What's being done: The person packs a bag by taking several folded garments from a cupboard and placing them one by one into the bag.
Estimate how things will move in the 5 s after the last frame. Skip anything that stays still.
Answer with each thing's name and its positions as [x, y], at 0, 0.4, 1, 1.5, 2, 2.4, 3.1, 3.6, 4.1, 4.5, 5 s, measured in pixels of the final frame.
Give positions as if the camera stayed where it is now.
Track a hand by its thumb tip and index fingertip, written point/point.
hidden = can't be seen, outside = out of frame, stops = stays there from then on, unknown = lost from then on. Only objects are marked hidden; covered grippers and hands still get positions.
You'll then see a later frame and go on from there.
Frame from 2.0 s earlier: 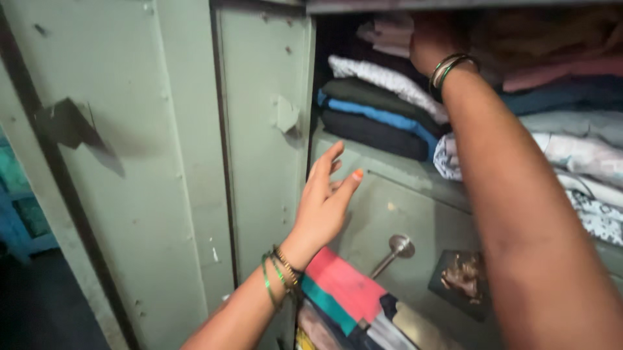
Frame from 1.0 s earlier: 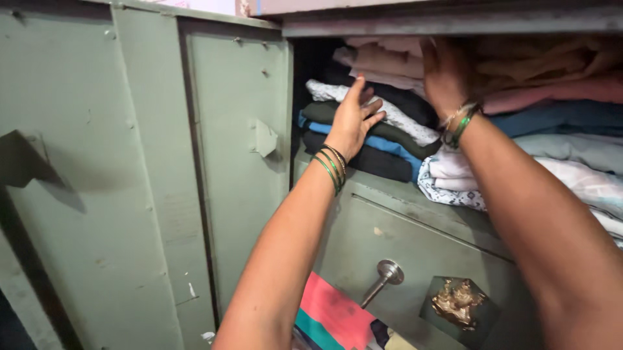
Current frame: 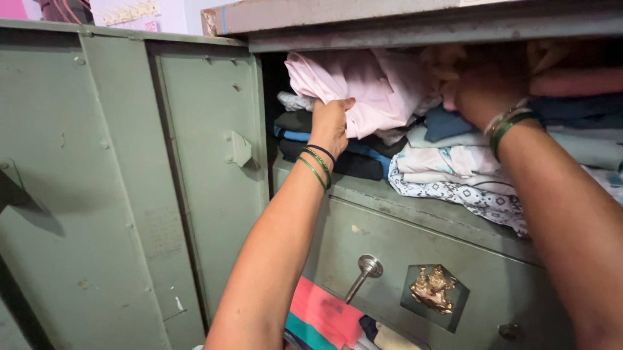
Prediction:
light pink garment: [358, 89] [330, 108] [286, 187] [238, 256] outside outside outside outside outside outside outside
left hand: [353, 99]/[342, 89] [314, 122]/[309, 102] [264, 172]/[267, 160] [225, 214]/[229, 192] outside outside outside outside outside outside outside
right hand: [446, 100]/[448, 75] [435, 104]/[432, 76] [340, 171]/[339, 149] [264, 318]/[267, 257] [234, 339]/[228, 309] outside outside outside outside outside outside

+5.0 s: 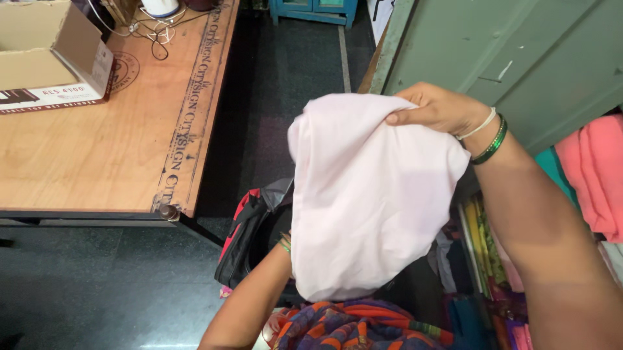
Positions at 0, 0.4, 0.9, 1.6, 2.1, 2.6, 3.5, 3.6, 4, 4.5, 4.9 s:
light pink garment: [368, 190] [337, 245] [328, 218] [351, 208] [334, 228] [338, 269] [305, 235] [306, 235] [311, 233] [302, 233] [295, 223]
left hand: [338, 182]/[355, 174] [331, 214]/[346, 208] [329, 208]/[333, 198] [278, 202]/[317, 201] [269, 240]/[304, 233] [319, 277]/[316, 259] [287, 244]/[281, 230] [287, 245]/[278, 234] [292, 261]/[295, 244] [303, 271]/[296, 253] [310, 256]/[304, 232]
right hand: [390, 119]/[377, 120] [380, 157]/[380, 141] [356, 212]/[348, 200] [372, 196]/[354, 170] [368, 222]/[358, 204] [364, 275]/[356, 266] [316, 253]/[323, 229] [324, 256]/[329, 235] [315, 271]/[307, 261] [327, 271]/[318, 270] [340, 265]/[329, 262]

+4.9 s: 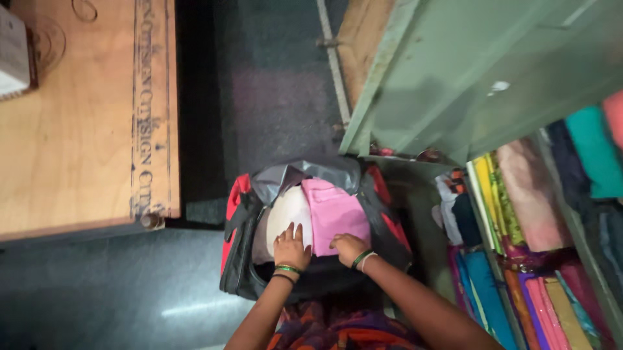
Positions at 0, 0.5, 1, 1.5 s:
left hand: [310, 248]/[298, 223] [350, 232]/[348, 202] [446, 232]/[461, 194] outside
right hand: [343, 250]/[331, 248] [365, 234]/[353, 225] [451, 224]/[449, 201] outside

